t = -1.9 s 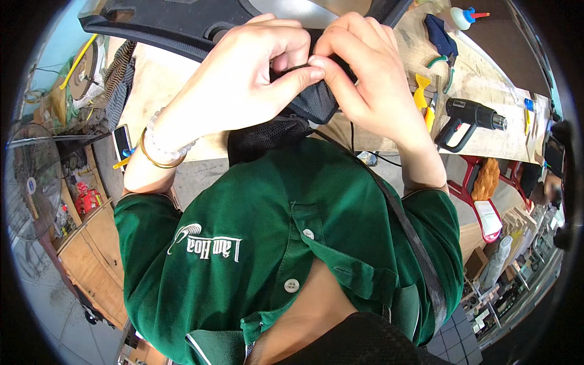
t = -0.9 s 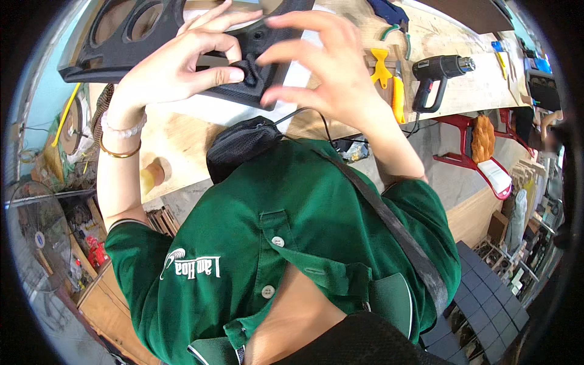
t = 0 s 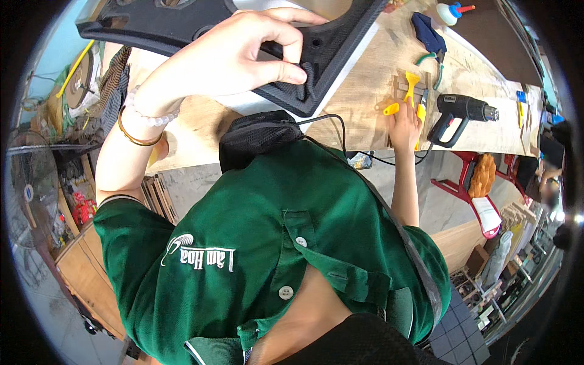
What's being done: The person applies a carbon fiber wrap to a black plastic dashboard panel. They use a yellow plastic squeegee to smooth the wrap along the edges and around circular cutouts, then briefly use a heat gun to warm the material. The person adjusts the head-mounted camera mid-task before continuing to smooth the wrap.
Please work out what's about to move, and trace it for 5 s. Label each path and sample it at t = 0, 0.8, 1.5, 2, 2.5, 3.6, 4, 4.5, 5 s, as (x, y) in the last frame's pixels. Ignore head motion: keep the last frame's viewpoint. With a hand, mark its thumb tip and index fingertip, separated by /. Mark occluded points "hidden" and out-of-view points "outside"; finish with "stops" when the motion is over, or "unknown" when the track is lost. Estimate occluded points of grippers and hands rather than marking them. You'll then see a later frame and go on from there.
black speaker panel with circular cutouts and carbon wrap: (251, 20) (248, 27) (254, 30) (254, 32) (261, 27) (261, 35) (263, 32) (266, 31) (271, 33)
large yellow plastic squeegee: (393, 109) (349, 81) (316, 69) (338, 22) (432, 43) (386, 83) (389, 92) (389, 91) (368, 98)
left hand: (296, 81)/(274, 66) (288, 83)/(282, 70) (279, 37)/(263, 26) (222, 5)/(224, 8) (301, 77)/(291, 65) (299, 88)/(276, 68) (315, 85)/(280, 79) (329, 85)/(284, 91) (316, 95)/(309, 101)
right hand: (389, 112)/(400, 99) (320, 85)/(318, 73) (301, 77)/(292, 68) (320, 36)/(317, 15) (459, 58)/(438, 32) (354, 88)/(366, 76) (365, 108)/(341, 82) (376, 106)/(349, 78) (370, 99)/(340, 88)

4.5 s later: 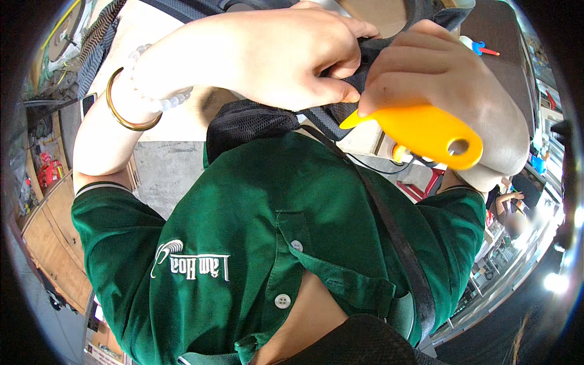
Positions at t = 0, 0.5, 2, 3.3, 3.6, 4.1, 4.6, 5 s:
black speaker panel with circular cutouts and carbon wrap: (306, 18) (310, 22) (291, 20) (272, 2) outside outside outside (251, 14)
large yellow plastic squeegee: (415, 128) (388, 123) (368, 43) (488, 41) (429, 17) (352, 55) (416, 60) (406, 77)
left hand: (358, 102)/(305, 92) (341, 108)/(327, 109) unknown
right hand: (396, 136)/(381, 102) (387, 122)/(365, 106) (363, 63)/(354, 52) (487, 30)/(476, 23) (416, 24)/(416, 23) (345, 64)/(345, 67) (419, 56)/(400, 42) (386, 69)/(379, 65)

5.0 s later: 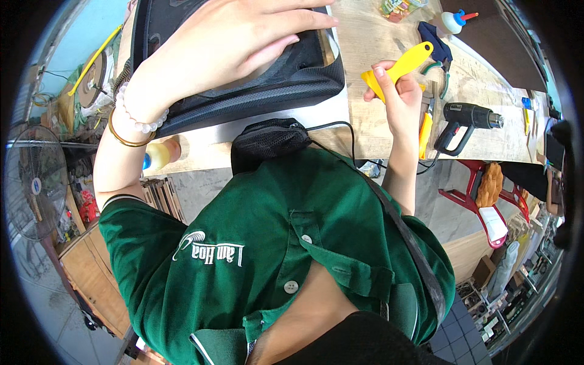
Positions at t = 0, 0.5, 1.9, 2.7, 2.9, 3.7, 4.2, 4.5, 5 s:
black speaker panel with circular cutouts and carbon wrap: (239, 50) (240, 23) outside outside outside outside (219, 1) (226, 9) (228, 6)
large yellow plastic squeegee: (398, 69) (372, 35) outside (343, 7) (354, 37) outside outside (351, 2) outside
left hand: (288, 45)/(331, 19) (290, 41)/(304, 30) (293, 55)/(290, 50) (294, 51)/(291, 43) (293, 52)/(289, 43) (300, 56)/(292, 52) (292, 54)/(293, 49) (280, 49)/(292, 39) (270, 29)/(266, 21)
right hand: (377, 68)/(372, 67) (342, 53)/(350, 57) outside (324, 13)/(322, 29) (330, 53)/(332, 61) outside outside (315, 19)/(339, 29) outside

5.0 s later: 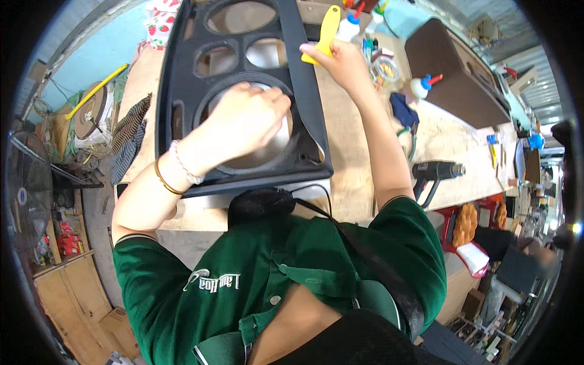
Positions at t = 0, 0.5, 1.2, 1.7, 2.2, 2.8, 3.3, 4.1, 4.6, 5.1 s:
black speaker panel with circular cutouts and carbon wrap: (245, 91) (237, 81) (245, 88) (243, 85) (223, 77) (252, 118) (260, 137) (263, 133) (266, 129) (268, 127)
large yellow plastic squeegee: (325, 36) outside (359, 57) outside outside (402, 60) (419, 125) (348, 151) (412, 107) (404, 106)
left hand: (276, 117)/(274, 110) (277, 116)/(272, 109) (278, 119)/(267, 116) (286, 176)/(264, 168) (225, 164)/(215, 155) (157, 148)/(164, 145) (155, 171)/(166, 164) (152, 160)/(164, 166) stops
right hand: (299, 51)/(328, 61) outside (348, 59)/(334, 53) (313, 7)/(305, 3) outside (395, 55)/(387, 48) (414, 114)/(406, 107) (312, 149)/(321, 147) (396, 97)/(393, 96) (389, 93)/(388, 92)

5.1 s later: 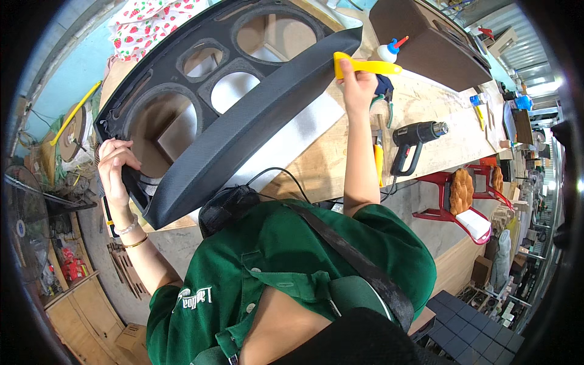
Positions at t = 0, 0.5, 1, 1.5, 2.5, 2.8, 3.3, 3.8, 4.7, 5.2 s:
black speaker panel with circular cutouts and carbon wrap: (224, 109) (224, 109) (222, 109) (218, 109) (210, 118) (212, 122) (209, 122) (220, 119) (223, 122) (223, 126)
large yellow plastic squeegee: (365, 67) (358, 69) (364, 57) (382, 36) (259, 78) (261, 79) (256, 80) (343, 28) (338, 32) (337, 39)
left hand: (120, 157)/(133, 166) (119, 158)/(132, 166) (120, 153)/(133, 165) (136, 129)/(138, 139) (235, 117)/(227, 117) (237, 121)/(233, 119) (212, 141)/(200, 137) (159, 149)/(157, 150) (157, 148)/(154, 151) (151, 143)/(152, 156)
right hand: (346, 56)/(346, 57) (337, 61)/(332, 64) (340, 51)/(339, 60) (354, 37)/(352, 30) (268, 93)/(258, 94) (273, 90)/(263, 94) (269, 87)/(258, 90) (341, 39)/(331, 41) (339, 47)/(334, 50) (333, 52)/(331, 54)

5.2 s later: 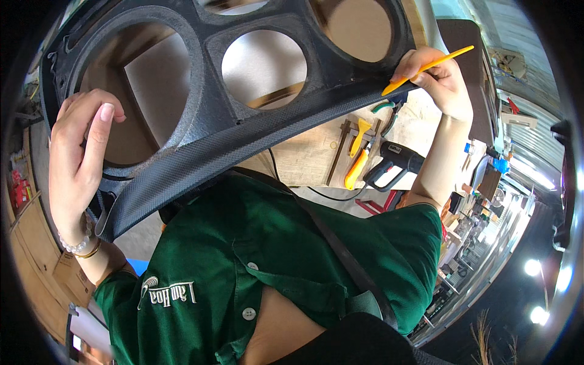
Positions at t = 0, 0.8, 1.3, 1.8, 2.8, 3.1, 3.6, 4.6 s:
black speaker panel with circular cutouts and carbon wrap: (224, 96) (220, 99) (221, 97) (218, 98) (203, 112) (192, 116) (188, 115) (179, 122)
large yellow plastic squeegee: (426, 69) (408, 74) (427, 60) (367, 78) (399, 55) (425, 60) (296, 94) (256, 109)
left hand: (108, 105)/(108, 118) (105, 104)/(106, 115) (105, 106)/(106, 116) (109, 105)/(107, 121) (99, 103)/(104, 119) (111, 118)/(112, 129) (165, 167)/(133, 158) (159, 171)/(130, 165)
right hand: (411, 78)/(407, 77) (390, 89)/(384, 84) (405, 72)/(393, 62) (353, 95)/(339, 91) (405, 78)/(394, 69) (411, 78)/(403, 64) (273, 123)/(256, 113) (239, 141)/(225, 138)

